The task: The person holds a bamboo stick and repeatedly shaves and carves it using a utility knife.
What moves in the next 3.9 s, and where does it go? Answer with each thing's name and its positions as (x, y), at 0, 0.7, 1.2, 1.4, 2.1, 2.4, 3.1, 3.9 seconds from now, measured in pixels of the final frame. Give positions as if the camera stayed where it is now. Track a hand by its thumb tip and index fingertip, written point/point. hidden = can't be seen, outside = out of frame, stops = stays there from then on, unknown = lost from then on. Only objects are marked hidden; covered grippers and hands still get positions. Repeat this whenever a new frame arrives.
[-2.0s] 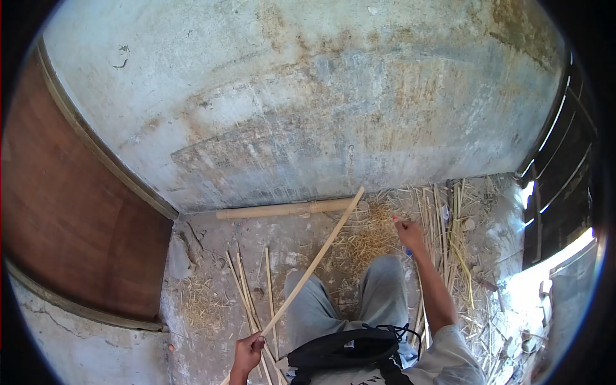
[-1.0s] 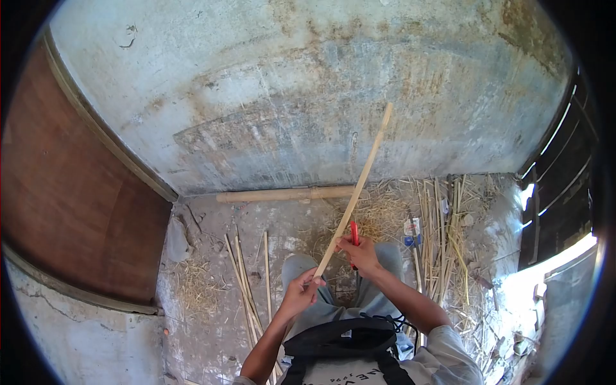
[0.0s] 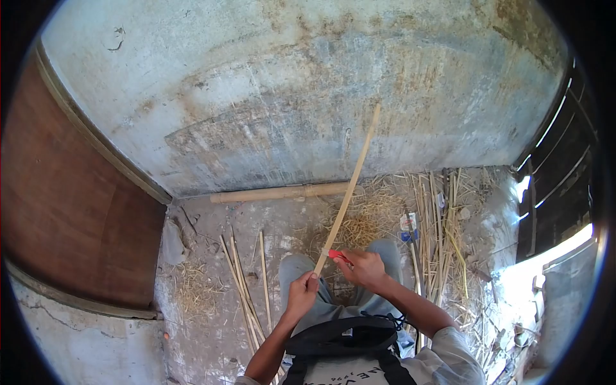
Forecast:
long flat bamboo strip: (339, 219) (337, 218) (338, 229) (336, 229) (330, 257) (329, 256) (310, 279) (326, 232)
red utility knife: (339, 256) (339, 250) (353, 231) (350, 230) (377, 201) (376, 201) (403, 190) (338, 245)
left hand: (315, 275)/(320, 277) (313, 277)/(316, 279) (312, 286)/(314, 286) (310, 285)/(313, 285) (293, 310)/(295, 311) (290, 310)/(292, 312) (269, 333)/(270, 331) (310, 292)/(309, 285)
right hand: (339, 262)/(344, 254) (338, 256)/(344, 246) (351, 237)/(356, 233) (349, 234)/(354, 230) (378, 202)/(379, 198) (376, 203)/(378, 200) (403, 191)/(404, 195) (340, 251)/(343, 244)

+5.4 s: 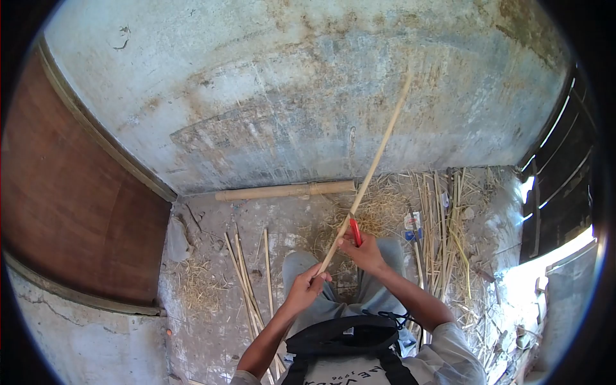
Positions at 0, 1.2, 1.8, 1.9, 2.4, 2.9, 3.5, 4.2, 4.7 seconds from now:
long flat bamboo strip: (357, 202) (363, 202) (355, 206) (355, 206) (344, 214) (339, 225) (333, 261) (312, 261) (314, 233)
red utility knife: (356, 232) (356, 237) (354, 232) (354, 231) (348, 230) (351, 228) (392, 199) (433, 190) (372, 220)
left hand: (326, 275)/(330, 266) (326, 272)/(326, 274) (314, 280)/(313, 282) (312, 280)/(312, 282) (300, 292)/(298, 295) (295, 298)/(295, 298) (284, 319)/(283, 318) (255, 320)/(253, 320) (246, 291)/(240, 291)
right hand: (339, 239)/(339, 233) (355, 243)/(362, 237) (353, 237)/(361, 231) (353, 236)/(361, 230) (347, 235)/(355, 229) (349, 234)/(357, 228) (394, 200)/(397, 197) (428, 187)/(427, 189) (371, 224)/(369, 203)

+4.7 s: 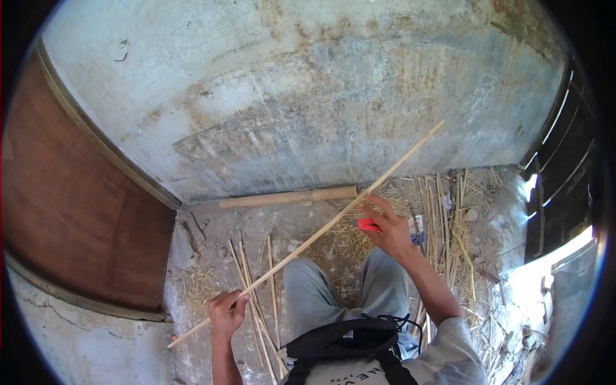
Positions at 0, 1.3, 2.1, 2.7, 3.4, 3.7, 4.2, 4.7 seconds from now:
long flat bamboo strip: (312, 240) (500, 142) (395, 212) (365, 216) (363, 214) (372, 246) (360, 216) (363, 216)
red utility knife: (369, 225) (500, 176) (368, 234) (347, 267) (349, 264) (412, 205) (347, 265) (353, 265)
left hand: (246, 296)/(241, 296) (224, 271)/(219, 260) (330, 249)/(325, 240) (320, 278)/(323, 282) (321, 279)/(324, 280) (319, 302)/(320, 301) (323, 274)/(328, 283) (323, 279)/(328, 286)
right hand: (368, 229)/(365, 209) (484, 157)/(482, 156) (352, 235)/(352, 240) (347, 273)/(355, 268) (349, 271)/(358, 260) (413, 209)/(414, 211) (347, 270)/(350, 263) (353, 267)/(360, 262)

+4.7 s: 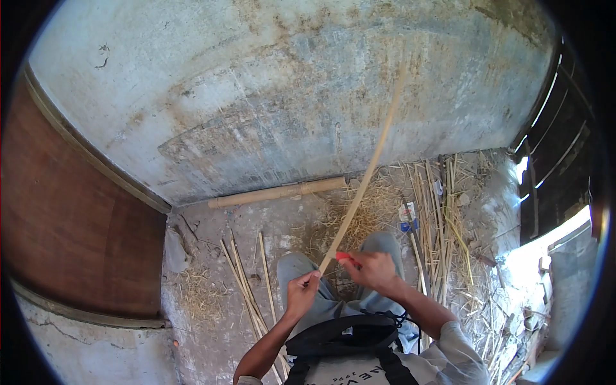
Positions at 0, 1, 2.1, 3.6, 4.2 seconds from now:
long flat bamboo strip: (353, 207) (349, 198) (350, 205) (341, 226) (342, 214)
red utility knife: (346, 258) (339, 255) (343, 255) (334, 267) (334, 258)
left hand: (316, 273)/(322, 280) (311, 269)/(317, 278) (318, 269)/(325, 274) (303, 292)/(305, 293) (305, 281)/(307, 280)
right hand: (346, 260)/(352, 254) (338, 262)/(348, 251) (341, 260)/(348, 255) (332, 274)/(340, 267) (334, 266)/(343, 256)

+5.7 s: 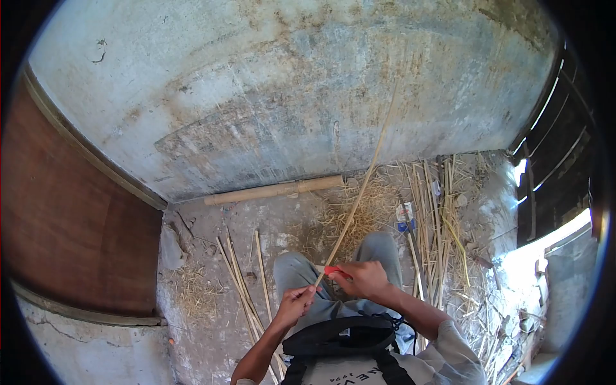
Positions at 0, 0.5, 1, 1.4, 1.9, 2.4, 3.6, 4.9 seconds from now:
long flat bamboo strip: (352, 214) (352, 213) (347, 207) (349, 217) (344, 221) (343, 238) (329, 232) (347, 206)
red utility knife: (334, 271) (332, 274) (334, 269) (351, 243) (354, 227) (382, 194) (336, 262) (336, 265)
left hand: (313, 288)/(320, 290) (311, 287)/(319, 290) (313, 282)/(321, 285) (311, 291)/(318, 296) (302, 295)/(308, 299) (291, 312)/(294, 314) (298, 303)/(294, 300) (314, 282)/(319, 277)
right hand: (337, 275)/(341, 267) (334, 279)/(340, 272) (335, 276)/(342, 266) (347, 251)/(355, 244) (350, 234)/(357, 227) (378, 197)/(384, 196) (336, 266)/(338, 259) (334, 273)/(342, 266)

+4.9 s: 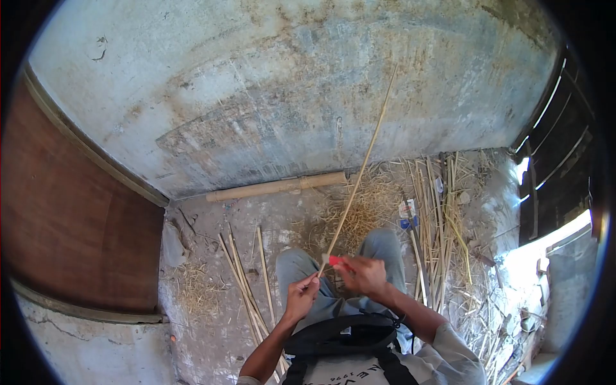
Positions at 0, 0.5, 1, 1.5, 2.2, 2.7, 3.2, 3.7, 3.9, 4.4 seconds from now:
long flat bamboo strip: (350, 202) (351, 203) (352, 211) (347, 222) (326, 257) (318, 277) (272, 279) (231, 268) (229, 266) (242, 247)
red utility knife: (339, 262) (344, 248) (354, 233) (364, 218) (384, 189) (406, 185) (423, 201) (405, 222) (398, 217) (361, 232)
left hand: (317, 279)/(322, 274) (314, 280)/(320, 276) (311, 288)/(315, 283) (301, 298)/(306, 294) (275, 323)/(279, 320) (250, 342)/(254, 336) (225, 339)/(228, 336) (203, 327)/(199, 312) (202, 322)/(198, 307) (209, 321)/(206, 308)
right hand: (337, 270)/(345, 262) (342, 257)/(350, 249) (350, 240)/(358, 236) (363, 219)/(371, 219) (384, 192)/(387, 189) (405, 186)/(410, 189) (421, 196)/(428, 206) (407, 215)/(407, 224) (401, 214)/(397, 229) (349, 239)/(359, 248)

